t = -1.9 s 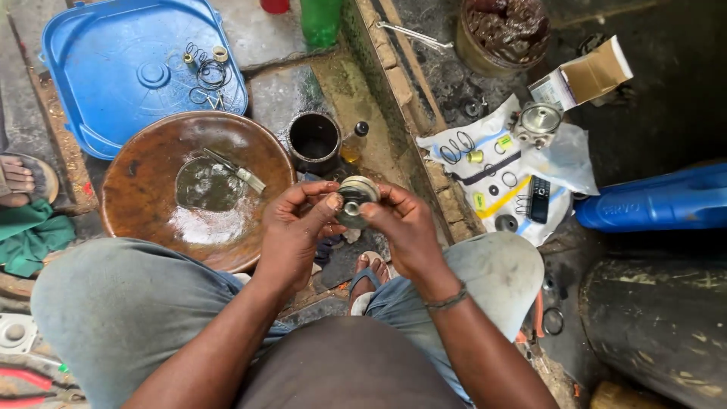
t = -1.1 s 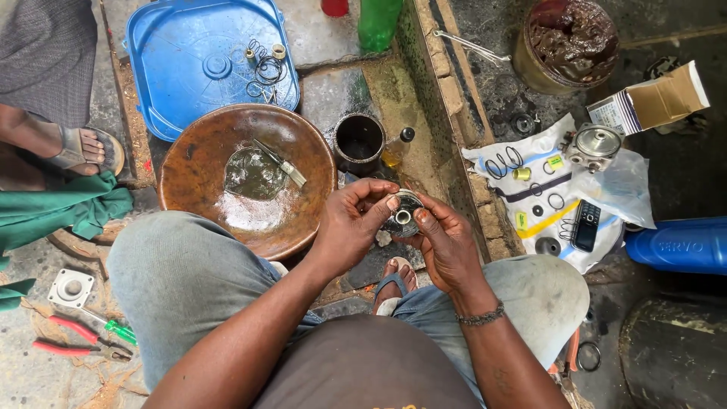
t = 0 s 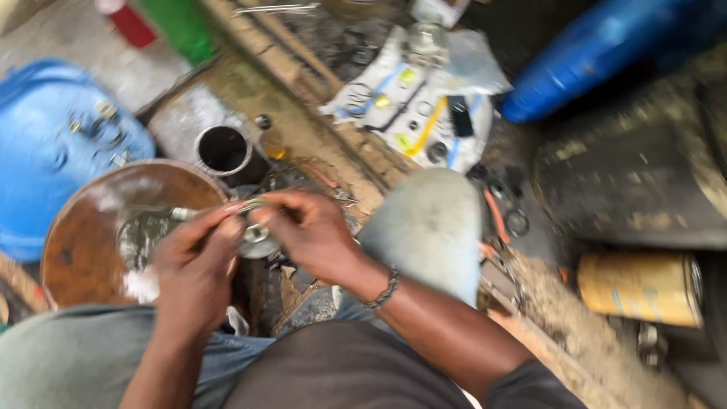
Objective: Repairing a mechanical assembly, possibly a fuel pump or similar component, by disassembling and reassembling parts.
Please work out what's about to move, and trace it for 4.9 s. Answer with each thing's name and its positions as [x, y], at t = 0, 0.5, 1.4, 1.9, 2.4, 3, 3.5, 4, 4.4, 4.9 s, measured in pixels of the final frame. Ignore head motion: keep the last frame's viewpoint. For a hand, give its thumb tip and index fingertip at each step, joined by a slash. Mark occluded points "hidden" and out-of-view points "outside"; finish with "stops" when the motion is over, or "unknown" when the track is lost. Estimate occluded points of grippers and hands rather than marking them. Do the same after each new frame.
round metal piston with black seal: [257, 231] [282, 326] [252, 253] [233, 172] [185, 218] [200, 248] [214, 261] [204, 253] [193, 249] [178, 228]
left hand: [234, 227]/[237, 208] [249, 346]/[227, 311] [254, 283]/[224, 231] [227, 192]/[212, 165] [176, 241]/[164, 222] [174, 246]/[174, 228] [184, 266]/[187, 246] [173, 259]/[177, 238] [166, 261]/[165, 239] [150, 248]/[140, 220]
right hand: [259, 212]/[256, 202] [307, 333]/[287, 291] [272, 266]/[256, 217] [238, 178]/[225, 149] [183, 205]/[166, 199] [305, 108]/[295, 102] [329, 61]/[333, 39] [343, 36]/[338, 35] [313, 27]/[308, 25] [208, 208]/[195, 200]

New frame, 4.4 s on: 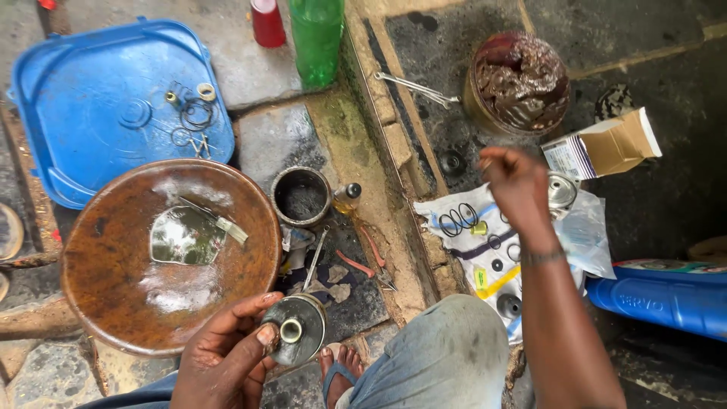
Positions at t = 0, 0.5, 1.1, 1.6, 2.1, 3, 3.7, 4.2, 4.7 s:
round metal piston with black seal: [293, 329] [306, 303] [324, 234] [331, 261] [389, 203] [381, 204] [573, 247] [479, 265] [489, 272]
aluminium valve housing: hidden outside outside hidden hidden hidden hidden [170, 304] [267, 303]
left hand: [267, 333]/[271, 302] [277, 339]/[277, 300] [321, 320]/[288, 260] outside outside outside unknown
right hand: [487, 162]/[481, 156] [336, 310]/[318, 282] [354, 214]/[352, 215] [350, 271]/[342, 265] [409, 212]/[396, 211] [403, 213]/[392, 210] [602, 263]/[591, 260] [497, 273]/[499, 285] outside/[379, 354]

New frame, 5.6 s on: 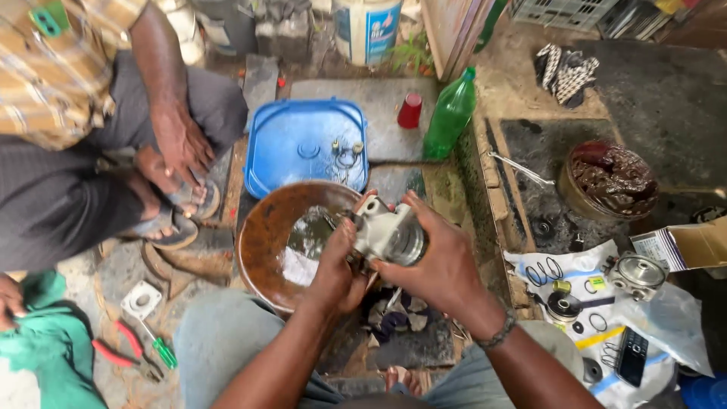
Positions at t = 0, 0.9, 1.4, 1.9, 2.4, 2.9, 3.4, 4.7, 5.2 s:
aluminium valve housing: [386, 233] hidden hidden [369, 253] [404, 248] [402, 248] [407, 249] [411, 249] [400, 254]
small yellow-green grease sachet: [547, 328] [547, 328] [547, 328] [536, 320] [555, 305] [434, 265] [436, 264] [440, 266] [500, 311]
right hand: [377, 267]/[412, 189] [610, 182]/[607, 171] [589, 288]/[586, 280] [530, 326]/[546, 320] [547, 313]/[533, 305] [443, 272]/[448, 287] [437, 271]/[455, 293] [436, 272]/[440, 291] [597, 369]/[597, 374]

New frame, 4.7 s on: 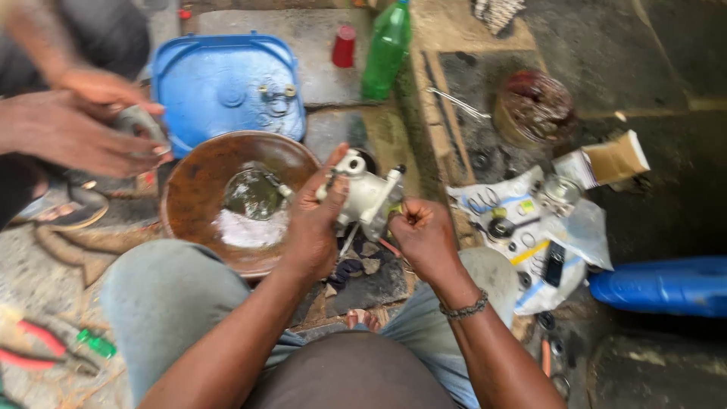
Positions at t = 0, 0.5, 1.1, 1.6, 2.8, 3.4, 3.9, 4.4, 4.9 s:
aluminium valve housing: [366, 195] [355, 203] [371, 212] [365, 212] [371, 221] [369, 217] [361, 216] [358, 210] [356, 205]
small yellow-green grease sachet: [395, 209] [458, 239] [535, 277] stops
left hand: [346, 183]/[345, 149] [313, 177]/[333, 154] [345, 186]/[356, 160] [344, 193]/[354, 164] [352, 192]/[363, 176] [351, 197]/[355, 174] [342, 193]/[352, 168] [343, 194]/[347, 165] [338, 191]/[344, 164]
right hand: [393, 215]/[399, 233] [535, 276]/[535, 280] [435, 269]/[411, 240] [399, 254]/[389, 239] [410, 246]/[387, 218] [372, 281]/[363, 243] [393, 270]/[366, 234] [362, 276]/[365, 224] [367, 272]/[362, 228]

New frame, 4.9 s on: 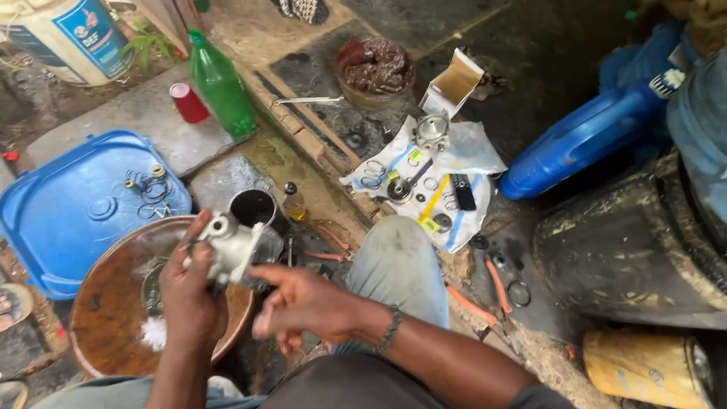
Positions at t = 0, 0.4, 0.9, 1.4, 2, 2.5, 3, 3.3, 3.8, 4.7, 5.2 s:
aluminium valve housing: [236, 250] [221, 254] [231, 253] [243, 244] [229, 235] [224, 239] [222, 238] [223, 236] [229, 243] [241, 249] [245, 250]
small yellow-green grease sachet: [429, 225] [429, 225] [433, 203] [302, 256] [235, 251] [252, 239] hidden hidden hidden [456, 260] [456, 260]
left hand: [206, 246]/[208, 216] [162, 249]/[184, 223] [174, 244]/[197, 221] [194, 235]/[209, 208] [199, 228]/[199, 198] [198, 229]/[196, 199] [192, 229]/[190, 200] [189, 226]/[192, 199] [186, 231]/[201, 205] [198, 240]/[214, 209] [213, 241]/[219, 207]
right hand: [263, 313]/[252, 270] [425, 212]/[426, 202] [435, 209]/[432, 207] [327, 252]/[313, 253] [268, 236]/[278, 249] [274, 229]/[291, 244] [279, 243]/[268, 239] [292, 257]/[262, 238] [303, 264]/[267, 255] [461, 248]/[475, 225] [344, 271]/[315, 252]

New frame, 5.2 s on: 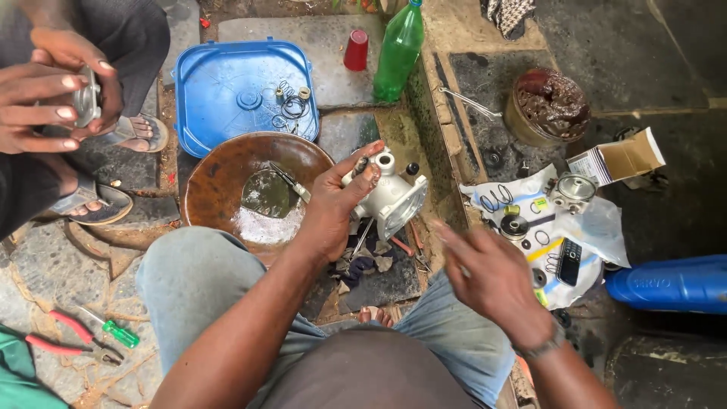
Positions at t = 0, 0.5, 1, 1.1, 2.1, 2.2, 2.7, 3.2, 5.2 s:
aluminium valve housing: [390, 193] [385, 194] [379, 191] [382, 186] [365, 185] [366, 182] [364, 177] [366, 186] hidden
left hand: [374, 172]/[381, 148] [367, 173]/[376, 147] [359, 171]/[370, 149] [354, 167]/[368, 147] [347, 166]/[355, 144] [347, 167]/[353, 143] [340, 167]/[351, 142] [349, 167]/[352, 144] unknown
right hand: [455, 252]/[441, 223] [407, 256]/[397, 222] [385, 262]/[375, 232] [385, 261]/[374, 230] [382, 249]/[371, 212] [379, 251]/[369, 215] [394, 223]/[371, 194] [365, 256]/[363, 209] [512, 104]/[507, 102]

